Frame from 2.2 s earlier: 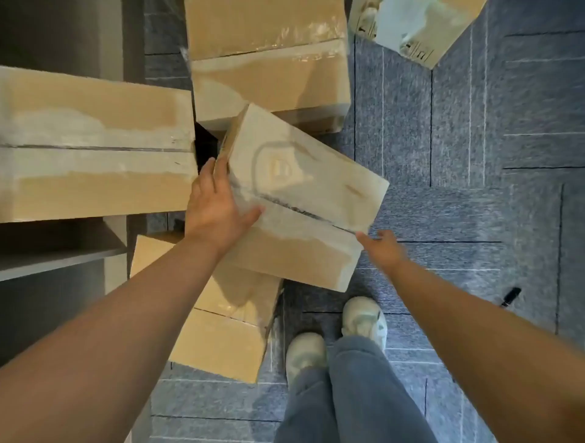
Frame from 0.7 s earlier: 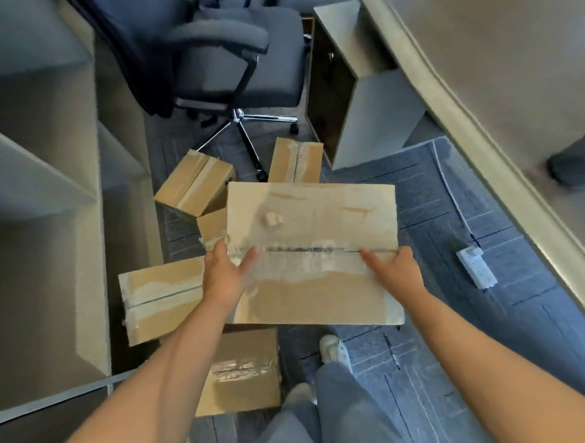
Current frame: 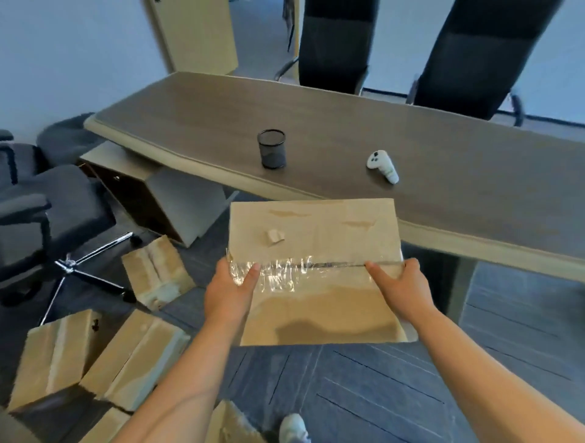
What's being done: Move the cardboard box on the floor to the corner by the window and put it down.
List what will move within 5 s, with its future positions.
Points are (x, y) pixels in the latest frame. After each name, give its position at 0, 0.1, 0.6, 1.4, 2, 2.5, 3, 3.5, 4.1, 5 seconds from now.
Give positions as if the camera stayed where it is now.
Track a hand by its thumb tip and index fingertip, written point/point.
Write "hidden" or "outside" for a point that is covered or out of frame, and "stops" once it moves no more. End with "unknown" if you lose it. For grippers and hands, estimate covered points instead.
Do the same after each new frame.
cardboard box with torn tape patches: (316, 270) (360, 277) outside outside outside outside outside outside outside outside
left hand: (256, 261)/(239, 258) (300, 260)/(279, 254) (563, 317)/(514, 293) outside outside outside outside outside outside outside
right hand: (368, 262)/(394, 266) (419, 275)/(442, 276) outside outside outside outside outside outside outside outside

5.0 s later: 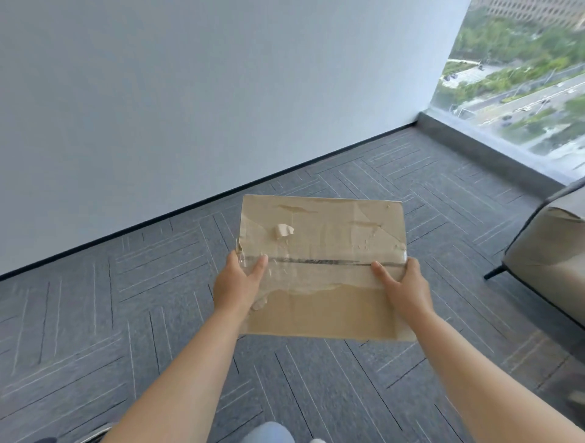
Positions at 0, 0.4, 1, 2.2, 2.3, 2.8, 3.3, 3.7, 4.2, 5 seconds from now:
cardboard box with torn tape patches: (323, 265) (315, 178) (325, 116) (385, 49) (389, 48) (418, 41) (434, 42) (441, 51) (436, 95) (425, 121)
left hand: (264, 252)/(236, 247) (275, 164)/(257, 164) (298, 100)/(287, 103) (368, 39)/(363, 43) (373, 38)/(367, 41) (403, 33)/(397, 37) (422, 36)/(417, 39) (430, 47)/(426, 50) (425, 90)/(422, 92) (415, 117)/(412, 118)
right hand: (374, 261)/(393, 266) (354, 180)/(370, 189) (354, 120)/(366, 129) (404, 53)/(412, 62) (407, 52)/(415, 60) (435, 43)/(442, 51) (448, 45)/(454, 53) (454, 56)/(459, 63) (446, 99)/(450, 106) (434, 127)/(438, 133)

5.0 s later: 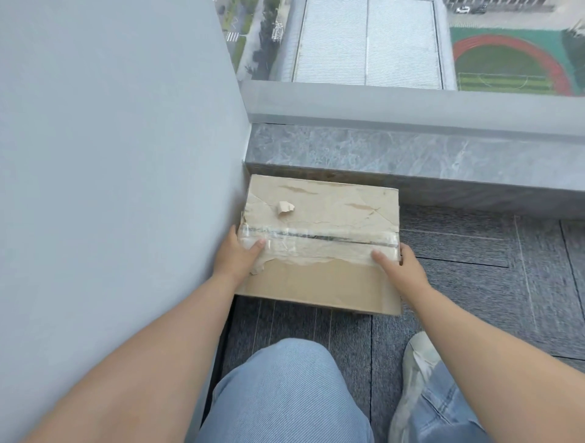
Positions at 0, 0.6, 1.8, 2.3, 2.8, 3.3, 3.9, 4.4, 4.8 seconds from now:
cardboard box with torn tape patches: (320, 243) (312, 223) (309, 218) (309, 218) (309, 218) hidden hidden hidden hidden
left hand: (265, 239)/(245, 231) (256, 240)/(243, 237) (256, 260)/(244, 259) unknown
right hand: (373, 250)/(391, 244) (368, 242)/(387, 234) (403, 246)/(410, 236) unknown

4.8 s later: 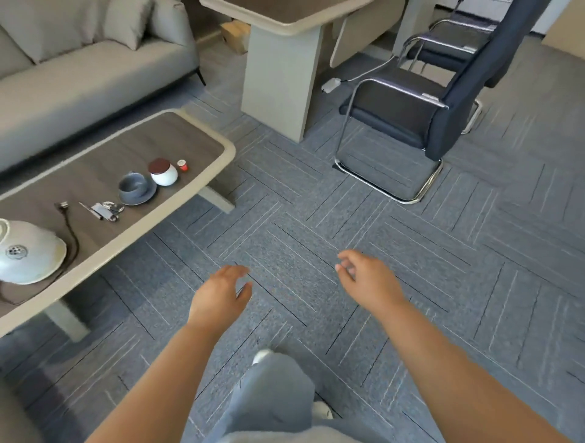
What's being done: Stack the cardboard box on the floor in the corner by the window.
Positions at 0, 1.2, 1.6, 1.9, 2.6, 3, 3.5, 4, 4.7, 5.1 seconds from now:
left hand: (249, 280)/(247, 268) (248, 53)/(247, 53) (216, 33)/(213, 36) outside/(199, 1) outside outside outside outside outside outside
right hand: (337, 264)/(338, 255) (297, 49)/(297, 51) (252, 14)/(252, 16) (242, 8)/(242, 11) outside outside outside outside outside outside

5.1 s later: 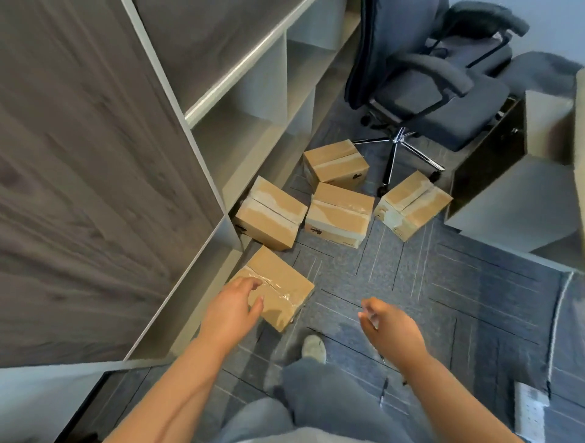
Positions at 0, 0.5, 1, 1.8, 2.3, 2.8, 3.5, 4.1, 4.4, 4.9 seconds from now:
brown cardboard box with clear tape: (272, 288) (272, 288) (272, 288) (273, 286) (307, 264) (371, 276) outside outside outside hidden
left hand: (262, 292)/(262, 277) (234, 255)/(236, 250) (252, 270)/(252, 263) (257, 272)/(246, 267) (285, 245)/(271, 235) (347, 230)/(332, 216) (544, 343)/(503, 306) outside outside unknown
right hand: (361, 313)/(361, 304) (300, 248)/(301, 244) (289, 292)/(301, 287) (288, 295)/(301, 306) (328, 274)/(340, 291) (406, 308)/(419, 339) outside outside unknown

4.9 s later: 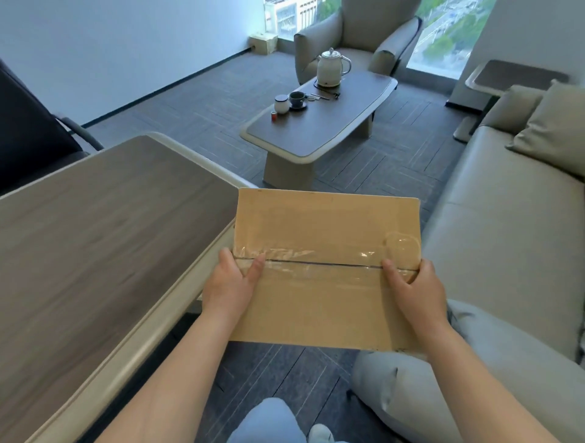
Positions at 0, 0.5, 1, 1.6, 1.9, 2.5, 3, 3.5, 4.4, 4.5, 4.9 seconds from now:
brown cardboard box with clear tape: (326, 268) (341, 184) (351, 135) (315, 95) (265, 86) (199, 72) (170, 48) (139, 38) (171, 8) (175, 5) outside
left hand: (261, 251)/(239, 261) (295, 166)/(278, 171) (313, 122)/(295, 128) (282, 94)/(266, 107) (234, 88)/(221, 104) (171, 76)/(162, 92) (143, 49)/(138, 62) (112, 37)/(104, 48) (150, 5)/(144, 13) (155, 3)/(149, 10) outside
right hand: (387, 259)/(403, 264) (390, 184)/(404, 192) (391, 134)/(402, 141) (341, 83)/(349, 86) (286, 70)/(294, 74) (216, 58)/(224, 63) (186, 38)/(194, 43) (158, 32)/(167, 36) (186, 4)/(193, 8) (190, 1)/(197, 5) outside

